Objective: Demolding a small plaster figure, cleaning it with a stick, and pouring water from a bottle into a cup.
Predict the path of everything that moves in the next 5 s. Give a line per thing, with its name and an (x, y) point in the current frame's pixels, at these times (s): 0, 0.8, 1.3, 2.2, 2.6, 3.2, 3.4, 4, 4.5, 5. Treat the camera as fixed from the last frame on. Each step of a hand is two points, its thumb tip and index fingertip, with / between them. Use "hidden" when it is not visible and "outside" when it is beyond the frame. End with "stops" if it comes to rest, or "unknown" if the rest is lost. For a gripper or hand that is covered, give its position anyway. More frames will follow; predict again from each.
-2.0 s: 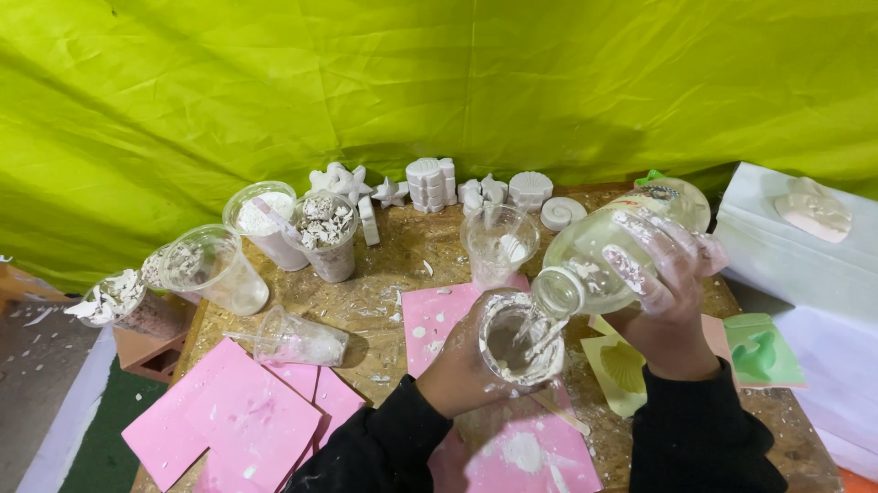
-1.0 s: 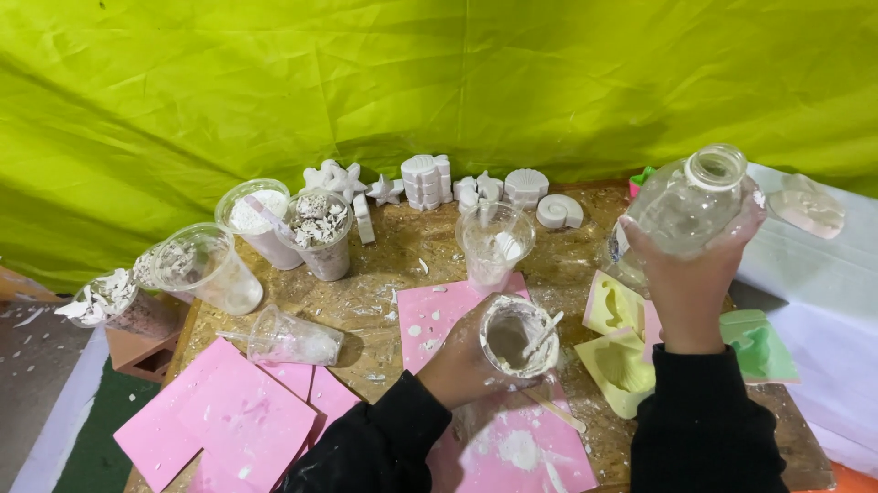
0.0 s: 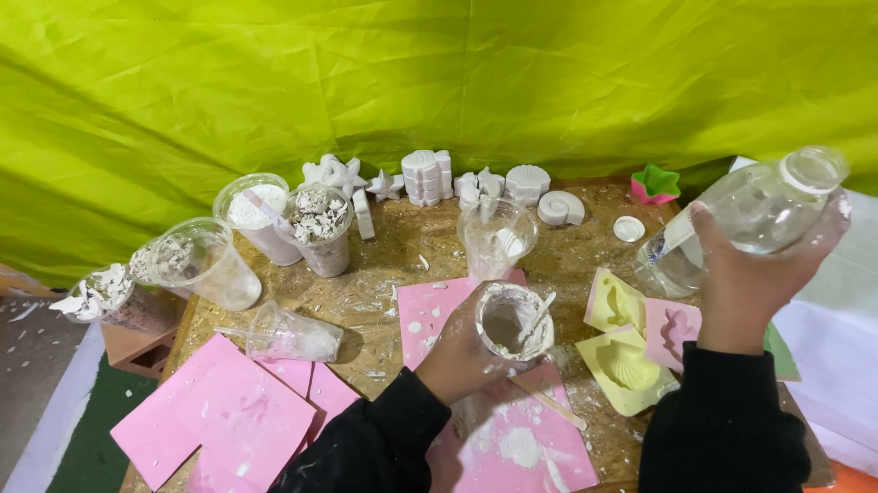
clear plastic water bottle: (738, 222) (721, 211) stops
plaster-coated stirring stick: (536, 316) (538, 314) (529, 310) (518, 306) (510, 311) (514, 310) (517, 307) (523, 308) (519, 320) (523, 323)
right hand: (697, 203)/(842, 199) (605, 265)/(628, 244) (553, 318)/(548, 306) (542, 311)/(529, 302) (528, 325)/(516, 307) (532, 317)/(521, 309) (538, 316)/(525, 308) (540, 313)/(532, 304) (535, 327)/(522, 323) (541, 331)/(530, 319)

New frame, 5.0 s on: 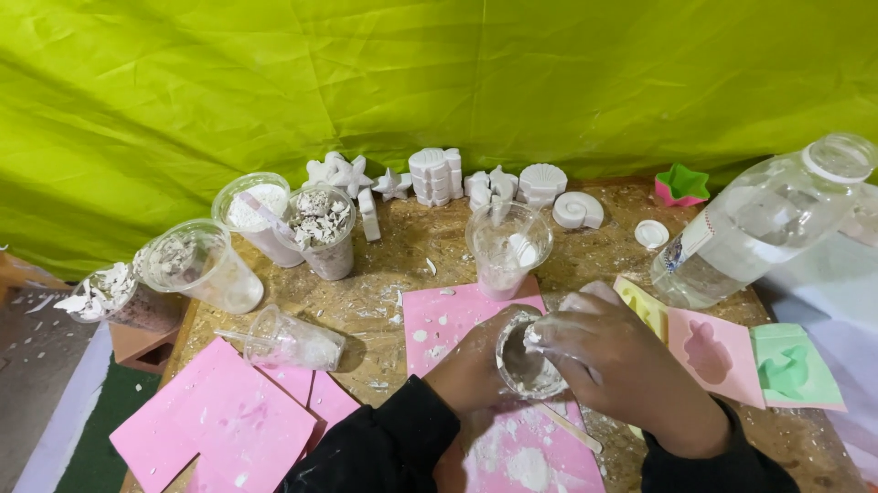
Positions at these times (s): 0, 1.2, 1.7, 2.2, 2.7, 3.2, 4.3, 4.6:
plaster-coated mixing cup: (528, 357) (519, 348) (523, 347) (521, 349) (524, 344) (532, 364) (516, 342) (513, 335)
plaster-coated stirring stick: (531, 340) (517, 336) (530, 330) (518, 334) (532, 332) (551, 343) (534, 328) (528, 322)
left hand: (551, 388)/(536, 291) (551, 390)/(538, 295) (550, 392)/(540, 297) (549, 390)/(538, 296) (547, 392)/(539, 299) (547, 394)/(537, 300) (539, 388)/(534, 302) (533, 383)/(526, 279)
right hand: (550, 349)/(538, 336) (538, 352)/(523, 335) (542, 339)/(535, 329) (539, 345)/(525, 335) (546, 341)/(537, 325) (566, 349)/(575, 338) (543, 341)/(546, 308) (542, 284)/(564, 244)

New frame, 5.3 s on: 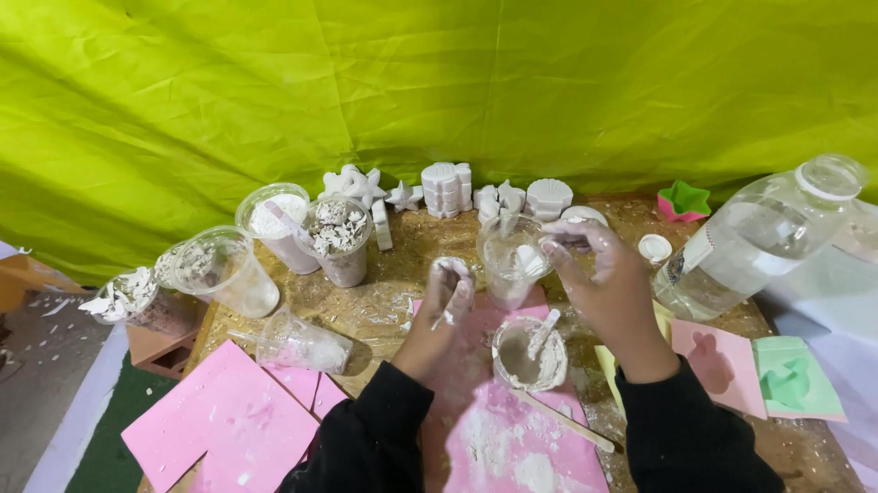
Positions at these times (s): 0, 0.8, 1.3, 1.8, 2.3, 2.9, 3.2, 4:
clear plastic spoon: (506, 233) (543, 260) (545, 261) (561, 255) (574, 244) (574, 311) (578, 288) (545, 269)
left hand: (474, 297)/(472, 271) (498, 301)/(510, 279) (490, 294)/(511, 280) (485, 293)/(501, 272) (485, 293)/(490, 267) (482, 291)/(493, 265) (481, 290)/(495, 270) (493, 293)/(503, 287)
right hand: (543, 250)/(556, 227) (554, 274)/(563, 269) (560, 263)/(572, 255) (607, 231)/(615, 225) (659, 218)/(657, 215) (615, 274)/(611, 266) (660, 260)/(668, 252) (569, 276)/(571, 275)

